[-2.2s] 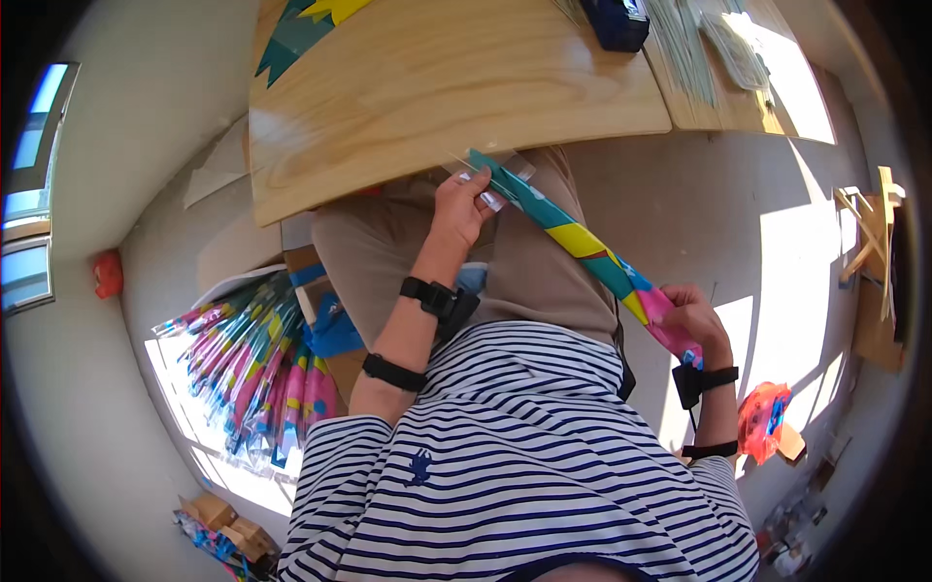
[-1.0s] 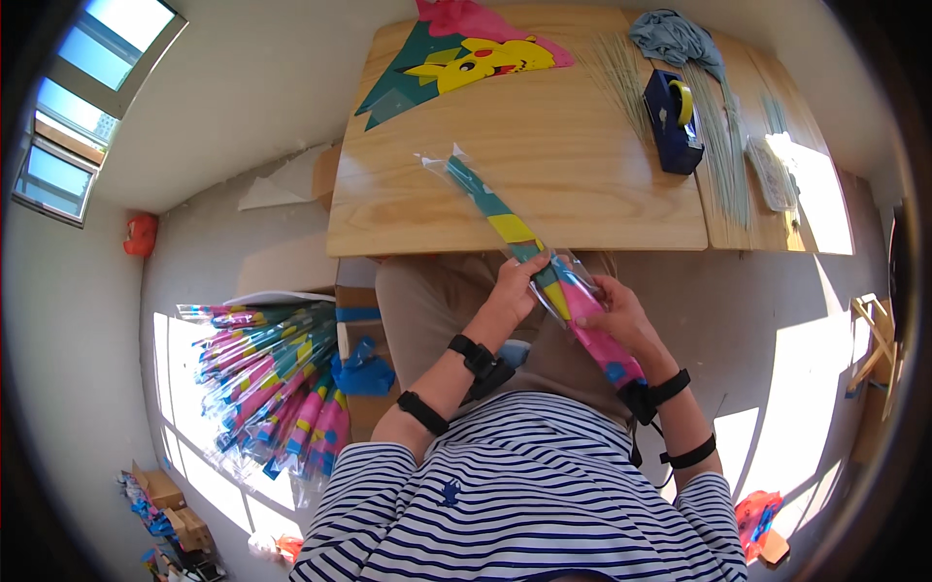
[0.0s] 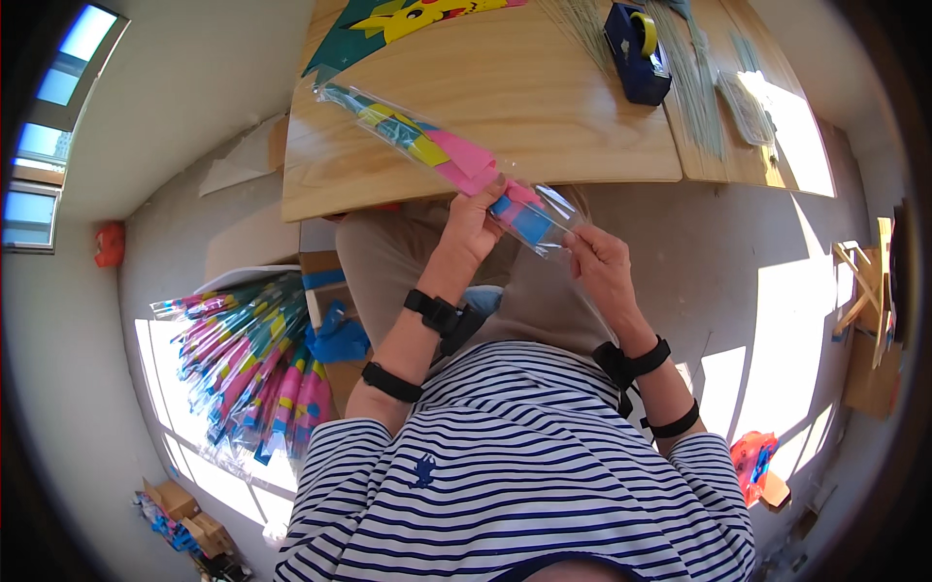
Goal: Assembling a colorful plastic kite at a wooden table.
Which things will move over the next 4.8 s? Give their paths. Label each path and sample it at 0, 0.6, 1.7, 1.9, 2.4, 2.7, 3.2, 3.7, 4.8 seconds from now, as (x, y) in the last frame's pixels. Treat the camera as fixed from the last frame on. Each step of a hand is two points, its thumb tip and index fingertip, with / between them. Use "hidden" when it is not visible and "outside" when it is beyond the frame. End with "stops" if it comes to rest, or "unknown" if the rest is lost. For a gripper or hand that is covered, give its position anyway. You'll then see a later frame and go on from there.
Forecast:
rolled colorful kite: (437, 151) (414, 137) (454, 27) (459, 53) (449, 58) stops
clear plastic sleeve: (437, 151) (416, 137) (463, 41) (466, 67) (457, 73) stops
left hand: (502, 177)/(503, 172) (503, 174)/(510, 174) (500, 125)/(501, 125) (454, 141)/(443, 125) (458, 173)/(473, 154) (452, 171)/(467, 154) (450, 170)/(467, 154) (446, 171)/(468, 155) (464, 172)/(469, 159)
right hand: (571, 238)/(567, 248) (556, 219)/(556, 227) (510, 165)/(503, 171) (487, 162)/(484, 171) (482, 178)/(479, 170) (469, 183)/(461, 172) (475, 185)/(464, 177) (479, 185)/(468, 173) (480, 189)/(478, 185)

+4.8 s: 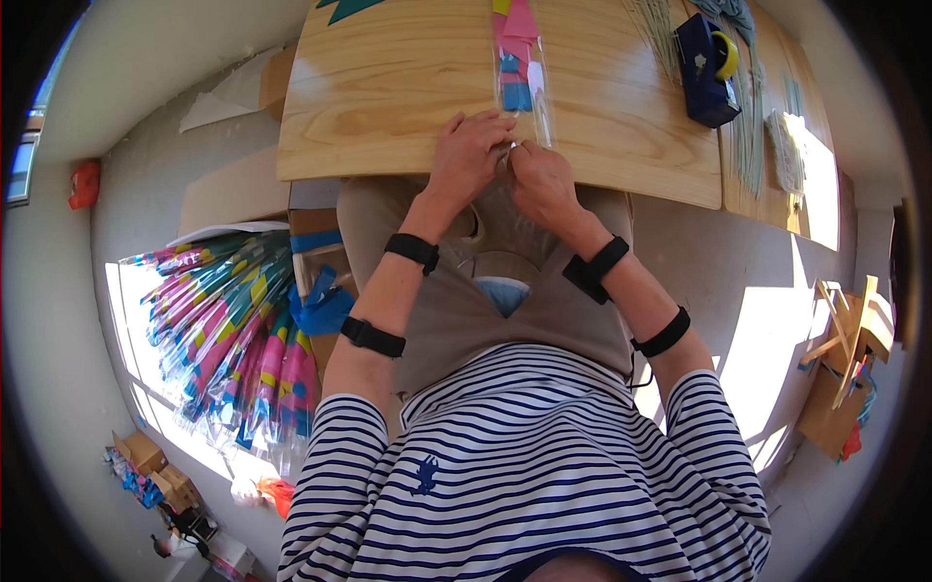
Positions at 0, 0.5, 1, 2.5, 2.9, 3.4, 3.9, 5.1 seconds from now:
rolled colorful kite: (514, 23) (534, 29) (538, 48) (538, 48) (538, 48) (538, 48) (538, 48) (558, 38)
clear plastic sleeve: (517, 44) (531, 49) (534, 64) (534, 64) (534, 64) (534, 64) (534, 64) (557, 54)
left hand: (501, 148)/(511, 135) (500, 146)/(508, 139) (506, 224)/(510, 213) (482, 207)/(481, 197) (488, 205)/(493, 196) (496, 209)/(497, 192) (499, 206)/(500, 188) (517, 173)/(522, 139)
right hand: (517, 171)/(515, 165) (529, 274)/(522, 269) (530, 232)/(518, 230) (529, 217)/(527, 211) (514, 212)/(510, 209) (524, 205)/(527, 214) (527, 218)/(521, 211) (579, 178)/(586, 188)

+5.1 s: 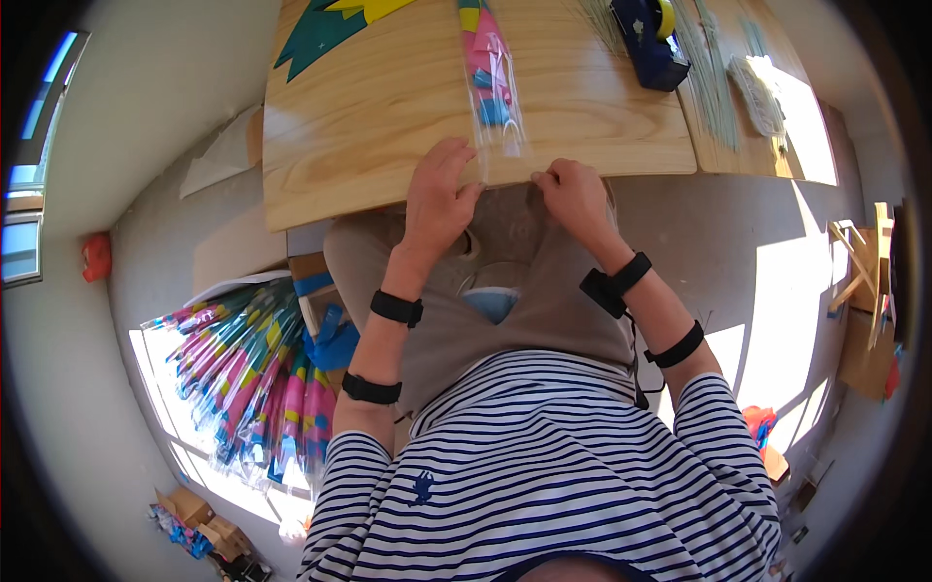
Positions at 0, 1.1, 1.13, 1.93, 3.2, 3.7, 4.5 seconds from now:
left hand: (477, 185)/(473, 151) (504, 211)/(504, 158) (504, 211)/(504, 159) (515, 213)/(523, 164) (508, 168)/(507, 163) (498, 169)/(497, 151) (531, 226)/(530, 171)
right hand: (542, 176)/(552, 183) (563, 192)/(567, 190) (565, 192)/(568, 191) (546, 158)/(533, 135) (555, 160)/(553, 148) (545, 147)/(544, 137) (543, 147)/(543, 134)

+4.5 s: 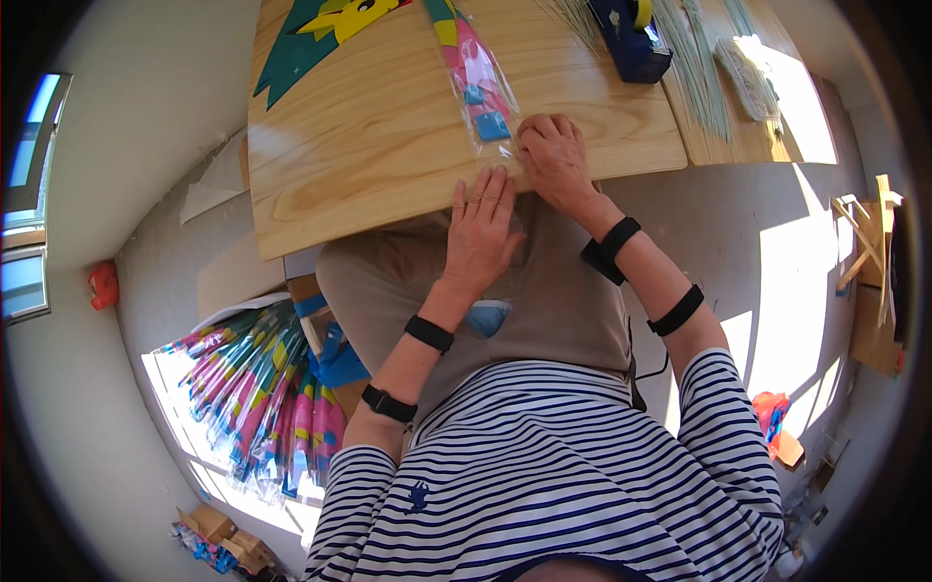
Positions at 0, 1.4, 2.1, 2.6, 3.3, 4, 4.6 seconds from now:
rolled colorful kite: (469, 54) (455, 43) (396, 105) (166, 346) (206, 444) (245, 375) hidden
clear plastic sleeve: (475, 65) (462, 54) (402, 120) (162, 357) (204, 448) (241, 378) hidden
left hand: (518, 237)/(512, 182) (499, 212)/(503, 184) (421, 212)/(367, 158) (170, 354)/(162, 346) (194, 489)/(197, 492) (230, 394)/(235, 397) (250, 199)/(240, 191)
right hand: (524, 155)/(523, 142) (529, 213)/(529, 161) (492, 288)/(482, 274) (355, 428)/(319, 415) (389, 329)/(375, 331) (413, 281)/(404, 275) (445, 161)/(423, 109)

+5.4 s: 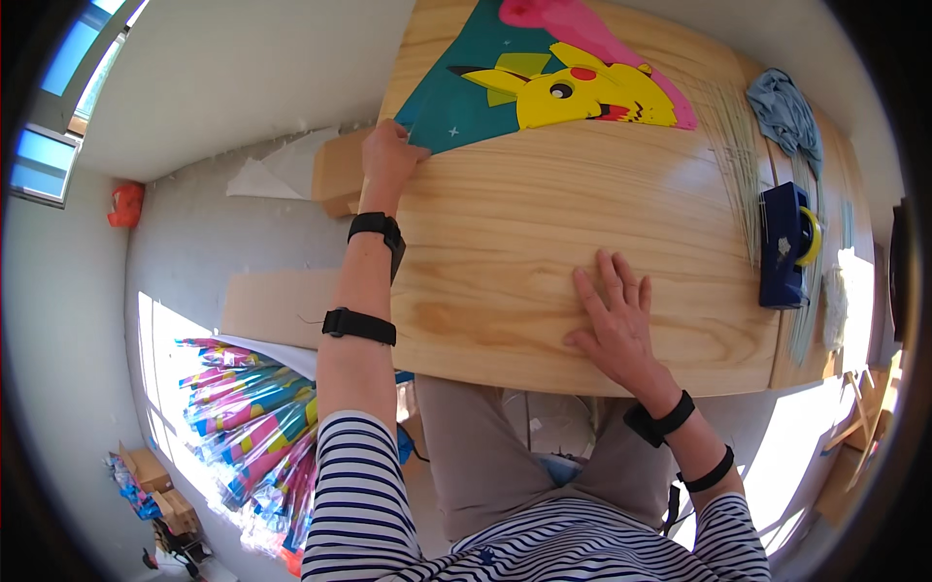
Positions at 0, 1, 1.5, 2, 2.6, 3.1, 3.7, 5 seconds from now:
Pikachu kite sheet: (542, 84) (537, 96) (540, 97) (548, 109) (549, 122) (715, 123) (620, 252) (621, 364)
stack of folded Pikachu kite sheets: (502, 55) (502, 55) (502, 55) (502, 55) (502, 55) (513, 78) (528, 79) (528, 79)
left hand: (421, 150)/(403, 139) (436, 148)/(429, 146) (436, 145)/(426, 146) (455, 136)/(436, 123) (533, 171)/(527, 153) (508, 144)/(505, 109) (495, 213)/(509, 208) (459, 353)/(450, 350)
right hand: (574, 340)/(582, 275) (546, 219)/(553, 182) (538, 141)/(540, 142) (570, 197)/(571, 194) (563, 202)/(568, 181) (793, 252)/(775, 238) (645, 408)/(646, 379) (693, 467)/(704, 457)

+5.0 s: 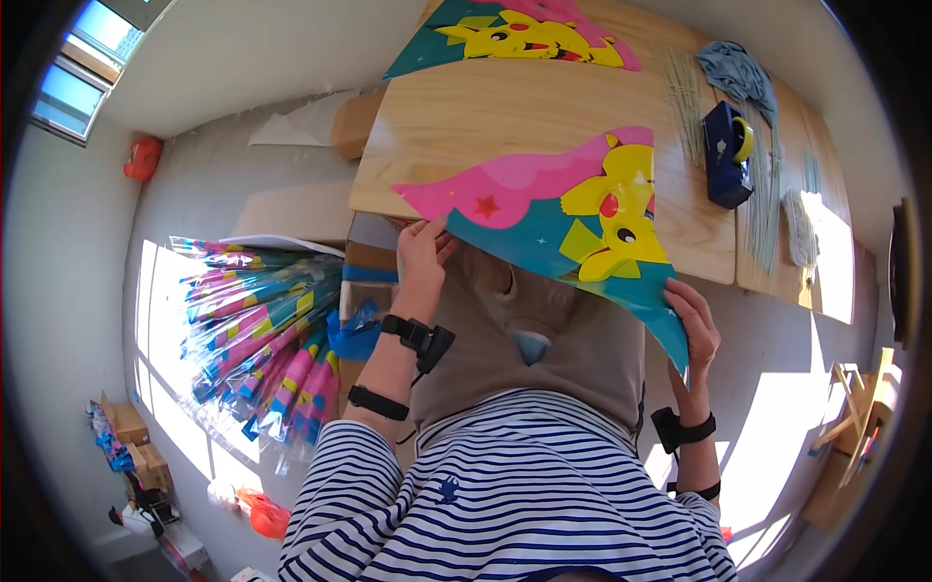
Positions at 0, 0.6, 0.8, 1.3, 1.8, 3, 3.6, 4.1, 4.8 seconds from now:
Pikachu kite sheet: (575, 211) (498, 236) (482, 236) (517, 203) (558, 170) (556, 161) (569, 105) (552, 120) (563, 162)
left hand: (443, 215)/(436, 217) (488, 194)/(469, 172) (537, 233)/(519, 210) (429, 150)/(416, 139) (321, 99)/(311, 97) (440, 134)/(425, 122) outside (543, 229)/(541, 177) (520, 297)/(540, 254)
right hand: (662, 315)/(668, 296) (591, 261)/(585, 236) (525, 233)/(522, 209) (650, 164)/(636, 168) (766, 241)/(762, 247) (627, 251)/(640, 211) (583, 237)/(607, 202) (612, 248)/(629, 220) (582, 284)/(593, 252)

